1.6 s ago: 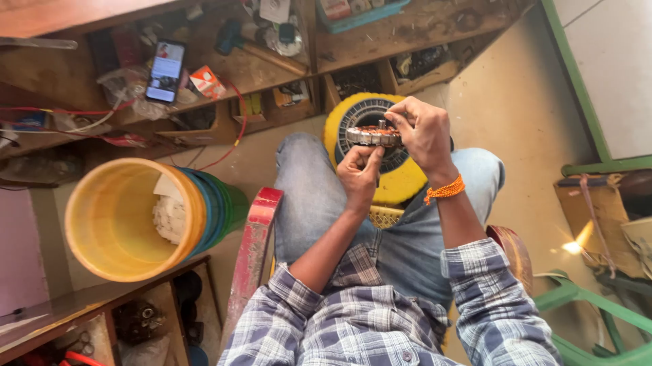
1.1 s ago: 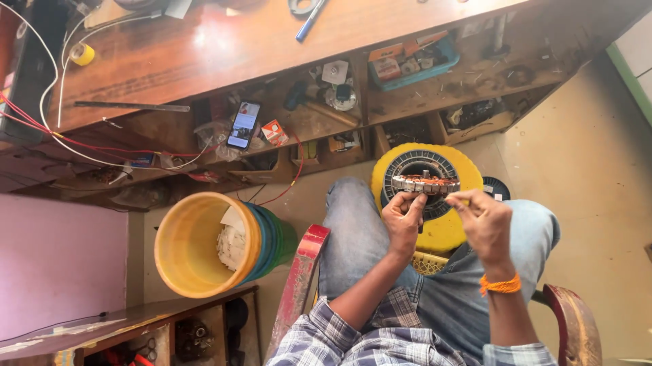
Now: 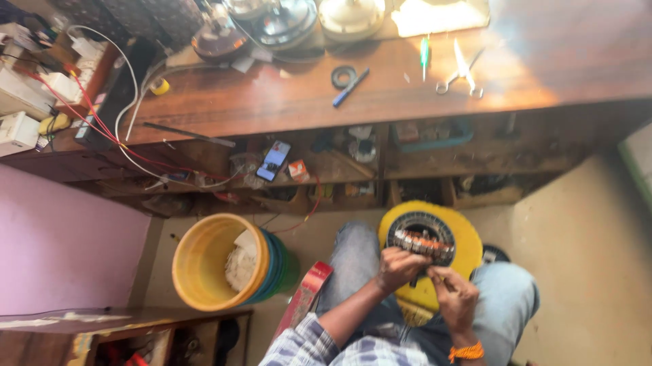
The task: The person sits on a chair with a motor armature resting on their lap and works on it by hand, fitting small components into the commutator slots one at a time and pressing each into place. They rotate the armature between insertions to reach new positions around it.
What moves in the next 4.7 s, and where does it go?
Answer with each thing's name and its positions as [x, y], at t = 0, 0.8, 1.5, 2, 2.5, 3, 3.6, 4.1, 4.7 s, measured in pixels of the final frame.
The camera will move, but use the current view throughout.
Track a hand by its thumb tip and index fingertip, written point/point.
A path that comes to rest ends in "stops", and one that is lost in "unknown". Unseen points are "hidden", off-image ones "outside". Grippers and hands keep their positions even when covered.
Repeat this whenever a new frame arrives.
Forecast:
left hand: [427, 260]/[432, 259] [419, 264]/[414, 263] [423, 263]/[418, 260] [433, 269]/[435, 264] [424, 259]/[419, 264] [425, 261]/[421, 263] [429, 271]/[428, 267] [425, 260]/[419, 265] [425, 262]/[420, 264]
right hand: [430, 270]/[432, 267] [433, 275]/[437, 272] [445, 270]/[448, 267] [443, 289]/[445, 285] [427, 238]/[428, 234] [441, 261]/[445, 260] [433, 291]/[435, 286] [428, 243]/[430, 240] [441, 273]/[444, 270]

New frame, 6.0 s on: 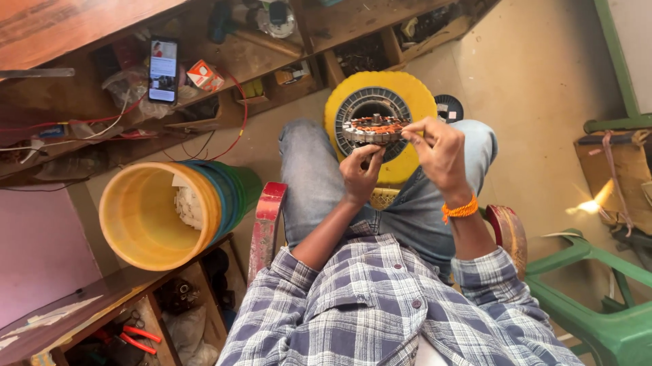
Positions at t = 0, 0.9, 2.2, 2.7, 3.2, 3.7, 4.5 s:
left hand: [383, 149]/[376, 146] [376, 145]/[371, 148] [381, 146]/[378, 147] [379, 143]/[376, 147] [379, 145]/[373, 145] [393, 151]/[389, 147] [372, 140]/[368, 146]
right hand: [408, 132]/[409, 131] [381, 140]/[385, 138] [403, 158]/[405, 153] [391, 108]/[390, 105] [389, 153]/[393, 151] [404, 163]/[403, 157] [398, 118]/[401, 114]

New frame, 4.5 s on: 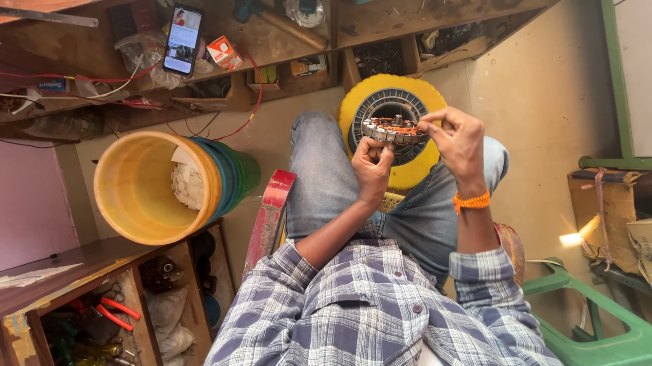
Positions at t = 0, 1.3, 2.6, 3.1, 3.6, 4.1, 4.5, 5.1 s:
left hand: [390, 142]/[385, 147] [400, 149]/[395, 149] [405, 156]/[405, 148] [401, 151]/[396, 150] [394, 147]/[391, 151] [402, 152]/[397, 150] [403, 160]/[409, 151] [394, 147]/[390, 149]
right hand: [422, 123]/[425, 119] [424, 161]/[426, 156] [413, 158]/[416, 154] [419, 161]/[421, 157] [404, 115]/[407, 113] [413, 150]/[418, 148] [407, 163]/[410, 166] [407, 140]/[411, 136]

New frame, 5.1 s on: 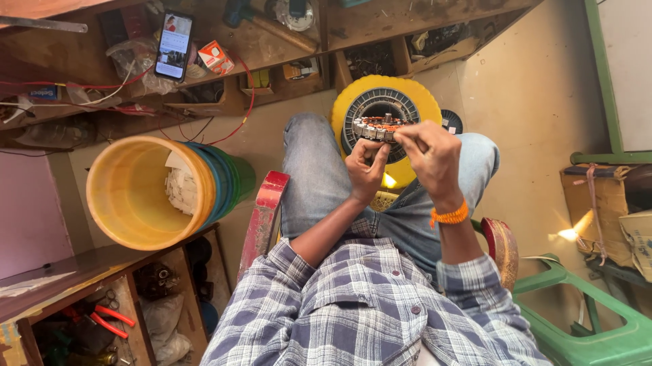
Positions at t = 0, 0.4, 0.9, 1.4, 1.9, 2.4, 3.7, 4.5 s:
left hand: [386, 145]/[383, 147] [388, 143]/[384, 147] [386, 145]/[381, 148] [397, 159]/[396, 153] [385, 144]/[382, 148] stops
right hand: [398, 136]/[402, 132] [407, 116]/[408, 113] [399, 153]/[401, 152] [405, 173]/[406, 170] [397, 119]/[399, 117] [411, 119]/[411, 114] [406, 150]/[405, 143] [413, 145]/[418, 140]

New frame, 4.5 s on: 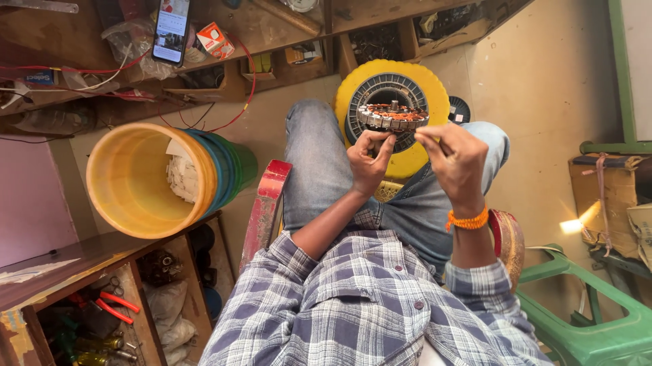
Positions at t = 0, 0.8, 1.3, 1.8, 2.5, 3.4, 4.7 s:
left hand: [392, 137]/[389, 137] [392, 133]/[388, 136] [399, 145]/[405, 136] [395, 138]/[392, 138] [393, 132]/[390, 134] [400, 140]/[396, 140] [401, 145]/[403, 137]
right hand: [420, 134]/[425, 129] [421, 129]/[420, 124] [403, 155]/[402, 150] [417, 139]/[422, 135] [420, 126]/[423, 124] [427, 142]/[432, 138] [407, 149]/[408, 147]

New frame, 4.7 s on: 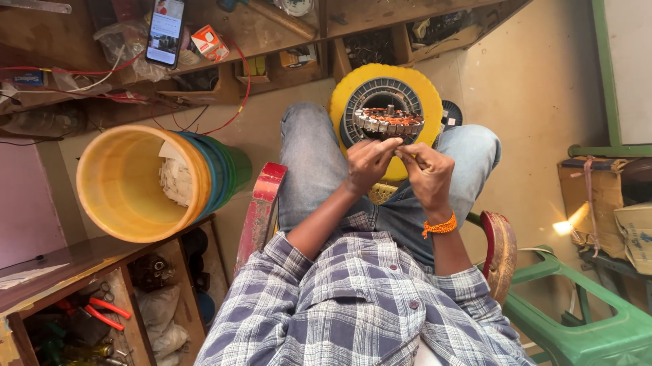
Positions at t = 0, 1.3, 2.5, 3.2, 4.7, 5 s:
left hand: [395, 147]/[397, 139] [388, 135]/[384, 140] [389, 134]/[385, 138] [395, 148]/[397, 139] [385, 134]/[382, 139] [387, 138]/[381, 138]
right hand: [401, 151]/[402, 149] [410, 137]/[413, 135] [402, 98]/[402, 94] [397, 154]/[399, 153] [409, 104]/[409, 103] [407, 139]/[412, 138]

